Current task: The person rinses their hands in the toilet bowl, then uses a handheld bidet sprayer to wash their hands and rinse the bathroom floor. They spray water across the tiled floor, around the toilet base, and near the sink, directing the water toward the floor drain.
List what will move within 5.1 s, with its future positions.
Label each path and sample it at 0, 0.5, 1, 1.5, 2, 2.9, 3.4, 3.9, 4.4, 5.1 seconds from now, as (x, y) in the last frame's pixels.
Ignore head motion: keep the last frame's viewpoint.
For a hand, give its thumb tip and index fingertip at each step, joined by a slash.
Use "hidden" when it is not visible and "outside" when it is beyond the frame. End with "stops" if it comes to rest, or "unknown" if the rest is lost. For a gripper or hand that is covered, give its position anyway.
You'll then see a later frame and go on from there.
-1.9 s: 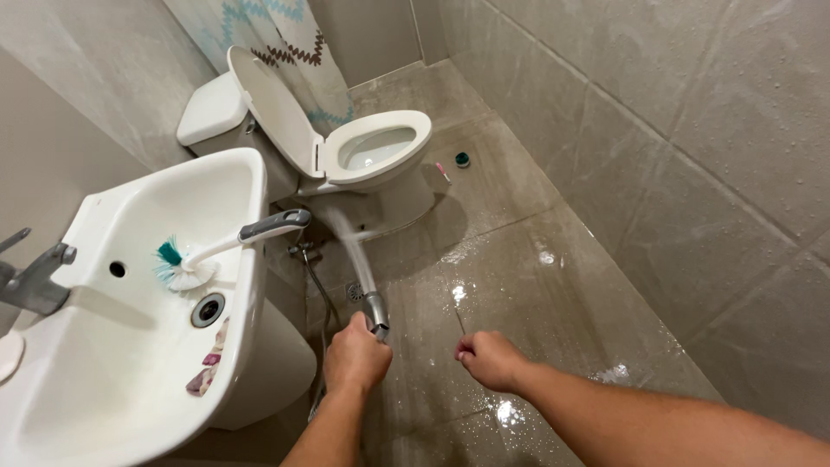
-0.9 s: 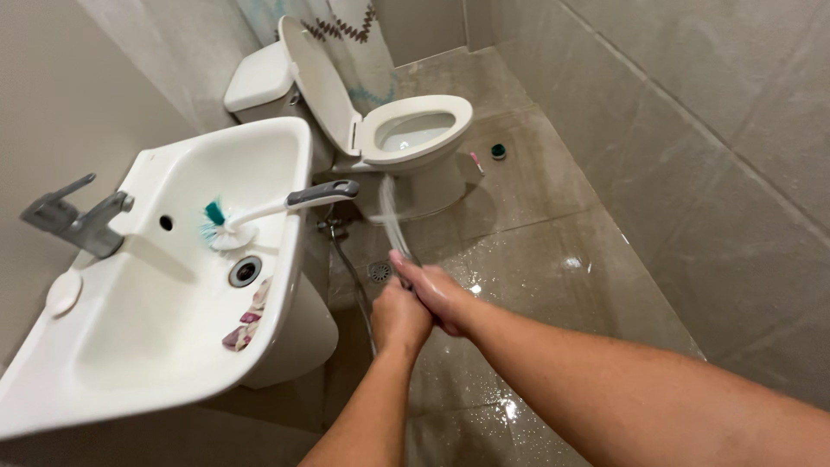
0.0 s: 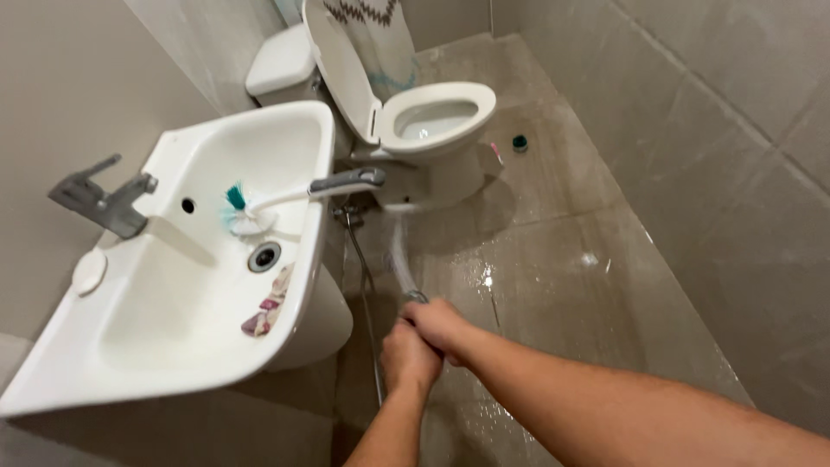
chrome handheld bidet sprayer: (414, 311) (412, 351) (415, 340) (417, 427) (435, 445) (458, 434) (525, 374) (521, 292) (549, 253) (634, 113)
left hand: (432, 333)/(418, 327) (439, 384)/(415, 367) (435, 367)/(416, 356) (409, 441)/(407, 426) (427, 464)/(428, 450) (453, 452)/(457, 442) (513, 387)/(519, 373) (513, 307)/(519, 293) (547, 272)/(551, 260) (612, 131)/(619, 129)
right hand: (404, 311)/(403, 324) (404, 350)/(408, 358) (405, 337)/(412, 342) (420, 412)/(431, 428) (439, 435)/(447, 446) (499, 400)/(497, 411) (566, 342)/(560, 353) (540, 269)/(533, 276) (571, 234)/(565, 240) (657, 115)/(654, 113)

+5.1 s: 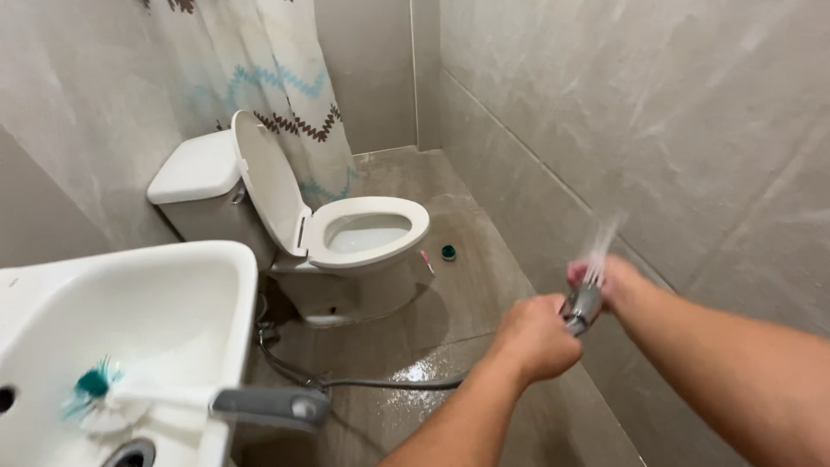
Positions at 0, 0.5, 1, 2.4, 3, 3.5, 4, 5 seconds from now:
chrome handheld bidet sprayer: (575, 315) (521, 237) (468, 268) (464, 257) (415, 268) (354, 266) (349, 281) (467, 234)
left hand: (557, 336)/(561, 328) (525, 253)/(518, 248) (490, 222)/(460, 248) (396, 206)/(400, 215) (349, 225)/(349, 227) (312, 229)/(336, 237) (356, 253)/(351, 263) (471, 248)/(462, 249)
right hand: (572, 266)/(570, 265) (537, 210)/(530, 225) (489, 241)/(458, 263) (466, 252)/(449, 259) (416, 260)/(402, 265) (348, 252)/(338, 264) (354, 269)/(338, 267) (408, 217)/(408, 225)

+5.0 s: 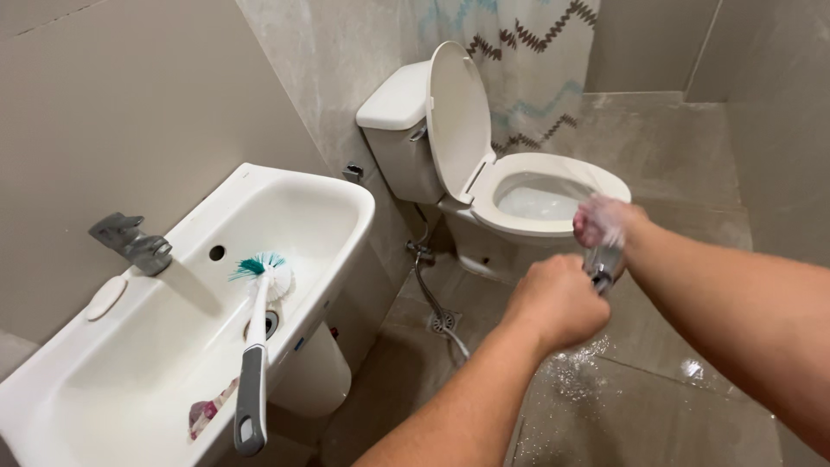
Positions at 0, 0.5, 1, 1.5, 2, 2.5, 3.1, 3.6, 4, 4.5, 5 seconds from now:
chrome handheld bidet sprayer: (594, 278) (431, 449) outside outside outside outside outside outside (568, 465) outside outside
left hand: (584, 300)/(580, 292) outside/(428, 453) outside outside outside outside outside outside outside/(568, 463) outside outside
right hand: (580, 201)/(576, 211) (494, 345)/(511, 353) outside outside outside outside outside outside/(544, 449) (573, 391)/(567, 417) (691, 443)/(675, 446) outside

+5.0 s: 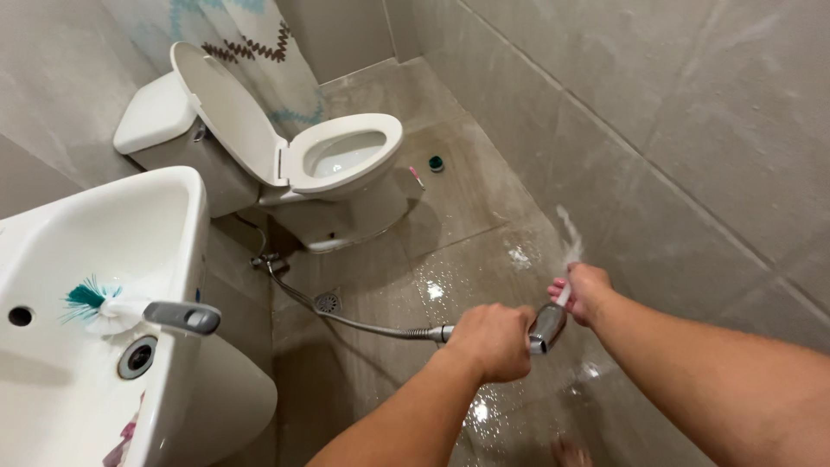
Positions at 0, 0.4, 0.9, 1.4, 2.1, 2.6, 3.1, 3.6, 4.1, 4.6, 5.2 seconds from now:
chrome handheld bidet sprayer: (529, 332) (531, 422) (472, 447) (433, 440) (495, 409) outside outside (431, 386) (413, 431) outside (474, 371)
left hand: (514, 344)/(519, 331) (508, 436)/(521, 421) outside/(465, 460) (427, 460)/(427, 453) (485, 430)/(493, 414) outside outside/(342, 459) (439, 395)/(440, 384) (422, 421)/(419, 416) outside (485, 373)/(481, 357)
right hand: (571, 267)/(565, 271) (580, 308)/(576, 325) (499, 354)/(500, 359) (451, 392)/(449, 390) (527, 355)/(527, 357) (431, 439)/(432, 440) (347, 434)/(341, 424) (444, 353)/(439, 348) (416, 409)/(406, 395) outside (494, 370)/(476, 340)

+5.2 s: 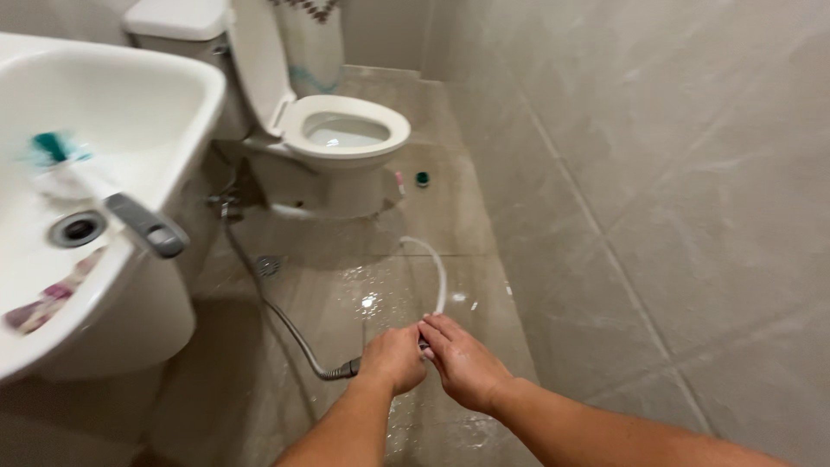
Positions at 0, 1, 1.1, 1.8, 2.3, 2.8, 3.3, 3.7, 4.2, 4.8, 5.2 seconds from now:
chrome handheld bidet sprayer: (409, 350) (368, 346) (401, 338) (456, 345) (356, 416) (244, 463) (318, 397) (360, 301) (412, 219) (413, 198) (340, 185)
left hand: (418, 356)/(418, 342) (380, 351)/(376, 335) (411, 346)/(408, 331) (463, 353)/(473, 344) (363, 430)/(368, 422) outside/(256, 460) (327, 403)/(327, 392) (374, 309)/(365, 302) (421, 229)/(410, 224) (421, 208)/(408, 205) (350, 194)/(337, 193)
right hand: (428, 352)/(421, 323) (384, 348)/(378, 319) (418, 344)/(415, 315) (475, 346)/(479, 337) (376, 412)/(379, 407) (265, 456)/(266, 441) (332, 393)/(331, 380) (375, 303)/(369, 286) (431, 215)/(422, 204) (430, 192)/(421, 184) (357, 178)/(346, 171)

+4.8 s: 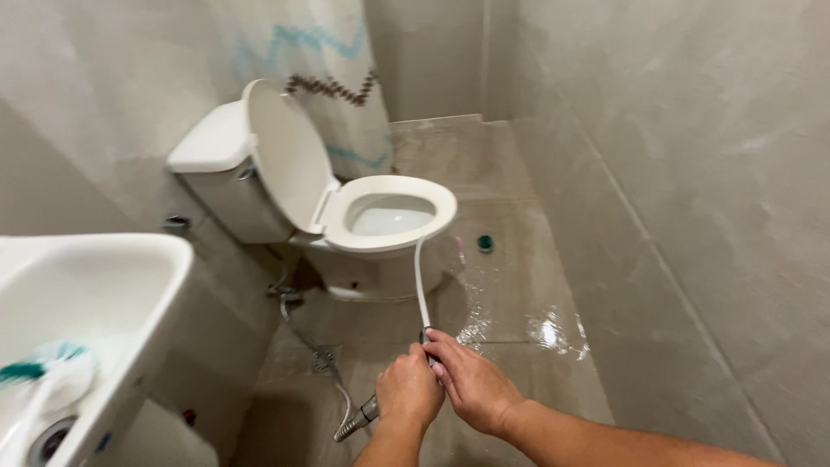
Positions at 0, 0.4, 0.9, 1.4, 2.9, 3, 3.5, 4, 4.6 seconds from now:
chrome handheld bidet sprayer: (420, 363) (326, 354) (294, 342) (295, 268) (272, 94) (273, 88) (249, 109) (225, 115) (188, 93)
left hand: (436, 369)/(421, 361) (344, 356)/(331, 352) (312, 338)/(305, 337) (308, 265)/(302, 267) (280, 87)/(279, 99) (279, 82)/(278, 94) (255, 106)/(259, 118) (229, 113)/(232, 117) (200, 97)/(198, 103)
right hand: (436, 367)/(427, 348) (335, 357)/(328, 340) (297, 336)/(295, 324) (300, 260)/(292, 252) (276, 76)/(269, 76) (276, 72)/(270, 73) (241, 85)/(237, 94) (214, 77)/(210, 89) (235, 146)/(237, 136)

